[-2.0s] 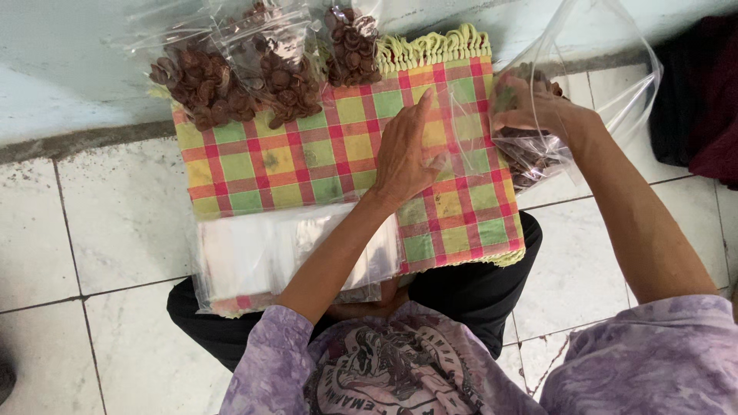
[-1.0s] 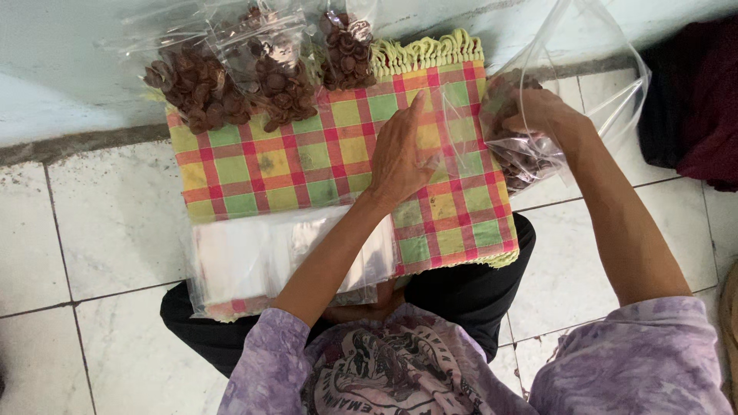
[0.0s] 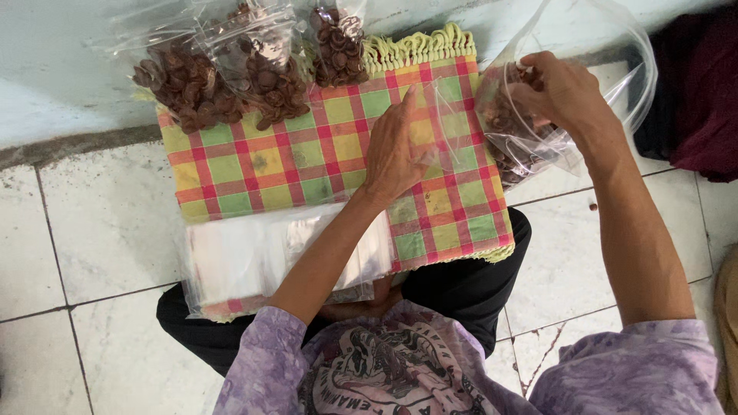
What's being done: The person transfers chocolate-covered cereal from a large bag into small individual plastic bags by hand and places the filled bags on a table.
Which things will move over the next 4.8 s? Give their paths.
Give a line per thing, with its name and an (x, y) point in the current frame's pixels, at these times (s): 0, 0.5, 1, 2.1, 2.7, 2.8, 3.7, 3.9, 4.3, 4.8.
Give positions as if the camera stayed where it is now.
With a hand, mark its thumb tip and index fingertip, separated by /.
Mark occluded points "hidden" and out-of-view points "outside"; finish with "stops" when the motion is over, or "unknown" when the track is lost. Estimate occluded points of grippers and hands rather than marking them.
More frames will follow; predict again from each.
small empty clear zip bag: (436, 129) (435, 127) (441, 133) (461, 143) (453, 150) (452, 150) (400, 151) (398, 141) (398, 144) (398, 149)
left hand: (432, 149)/(411, 92) (430, 151)/(411, 91) (439, 151)/(414, 87) (433, 179)/(439, 101) (457, 188)/(446, 109) (457, 187)/(445, 114) (367, 107)/(377, 90) (367, 106)/(365, 90) (368, 102)/(358, 91) (376, 105)/(369, 96)
right hand: (512, 89)/(527, 63) (555, 80)/(534, 67) (464, 140)/(453, 131) (480, 163)/(478, 180) (473, 167)/(447, 158) (476, 171)/(443, 154) (432, 161)/(415, 151) (422, 164)/(424, 136) (438, 189)/(428, 162) (403, 198)/(402, 181)

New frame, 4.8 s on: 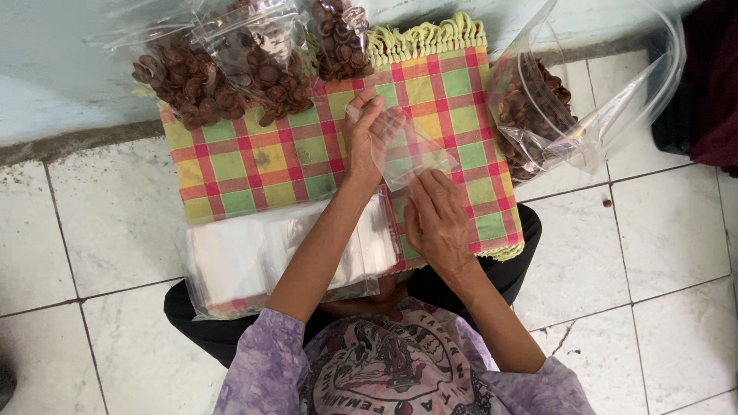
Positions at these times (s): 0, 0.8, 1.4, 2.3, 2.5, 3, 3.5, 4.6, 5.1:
small empty clear zip bag: (404, 148) (399, 141) (405, 147) (450, 132) (438, 117) (443, 120) (443, 115) (479, 88) (487, 95)
left hand: (380, 101)/(374, 91) (400, 107)/(382, 90) (390, 105)/(384, 91) (452, 150)/(433, 98) (450, 147)/(411, 83) (445, 144)/(415, 82) (445, 147)/(412, 77) (487, 123)/(465, 60) (498, 120)/(466, 61)
right hand: (407, 199)/(407, 181) (365, 197)/(377, 150) (361, 194)/(388, 139) (437, 119)/(416, 135) (486, 109)/(476, 92) (495, 101)/(491, 101) (498, 111)/(510, 88) (543, 71)/(546, 52) (553, 63)/(546, 55)

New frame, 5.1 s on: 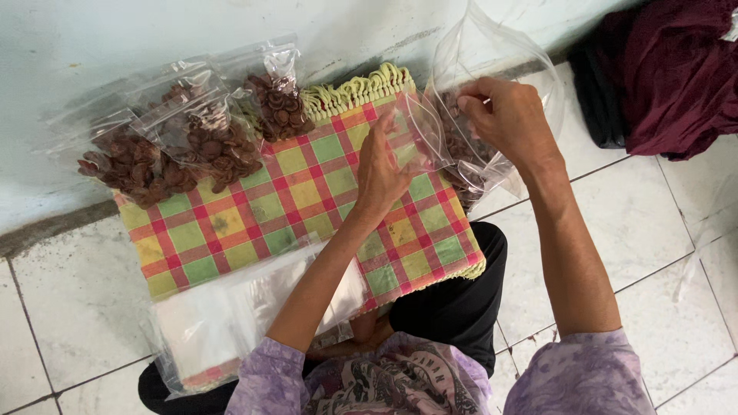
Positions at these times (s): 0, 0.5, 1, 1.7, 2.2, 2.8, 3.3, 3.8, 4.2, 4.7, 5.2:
small empty clear zip bag: (415, 136) (411, 137) (401, 136) (403, 144) (403, 142) (396, 136) (407, 140) (406, 141) (408, 142) (406, 141) (421, 151)
handful of chocolate cereal: hidden hidden hidden hidden hidden hidden hidden hidden (463, 109) (489, 104) (481, 102)
left hand: (430, 156)/(391, 109) (428, 161)/(389, 111) (412, 157)/(374, 108) (429, 180)/(367, 105) (437, 185)/(374, 96) (411, 167)/(378, 109) (414, 178)/(388, 117) (414, 178)/(390, 115) (421, 173)/(390, 120) (420, 171)/(388, 122) (439, 175)/(400, 117)
right hand: (462, 104)/(456, 97) (443, 118)/(450, 99) (422, 132)/(428, 131) (422, 132)/(425, 127) (427, 124)/(433, 121) (460, 74)/(461, 74) (408, 142)/(426, 111) (434, 135)/(441, 135) (454, 103)/(451, 98) (495, 85)/(492, 79) (481, 91)/(482, 82)

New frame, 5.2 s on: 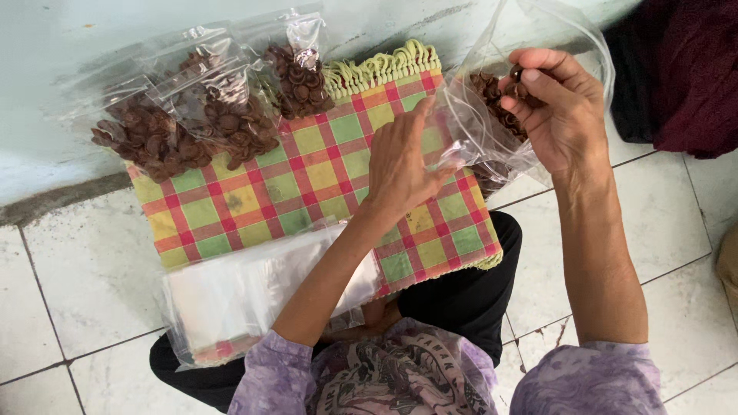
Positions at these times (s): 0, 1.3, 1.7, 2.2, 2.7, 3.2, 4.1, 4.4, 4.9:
small empty clear zip bag: (450, 136) (475, 125) (477, 121) (481, 117) (471, 114) (436, 125) (419, 125) (409, 133) (376, 156)
large clear bag of chocolate cereal: (512, 104) (521, 107) (518, 104) (519, 102) (519, 104) (527, 90) stops
handful of chocolate cereal: (522, 85) (533, 70) (531, 56) (541, 53) (521, 93) hidden hidden hidden hidden
left hand: (467, 163)/(430, 99) (509, 134)/(465, 63) (512, 124)/(461, 58) (517, 124)/(468, 58) (489, 141)/(454, 65) (446, 149)/(413, 98) (379, 122)/(387, 126) (360, 111)/(375, 124) (342, 112)/(371, 125)
right hand: (524, 73)/(526, 63) (534, 59)/(512, 48) (533, 42)/(518, 24) (548, 49)/(534, 11) (527, 81)/(497, 68) (452, 135)/(460, 108) (461, 132)/(469, 135) (438, 154)/(445, 156) (400, 193)/(402, 190)

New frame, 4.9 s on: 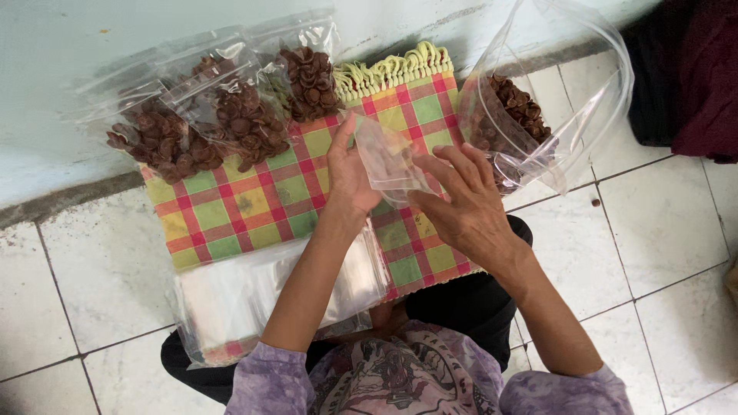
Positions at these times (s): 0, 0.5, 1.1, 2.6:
left hand: (354, 117)/(382, 130) (358, 126)/(372, 126) (354, 123)/(356, 128) (348, 130)/(364, 130)
right hand: (411, 200)/(413, 196) (386, 198)/(400, 183) (488, 147)/(499, 157) (479, 171)/(477, 180)

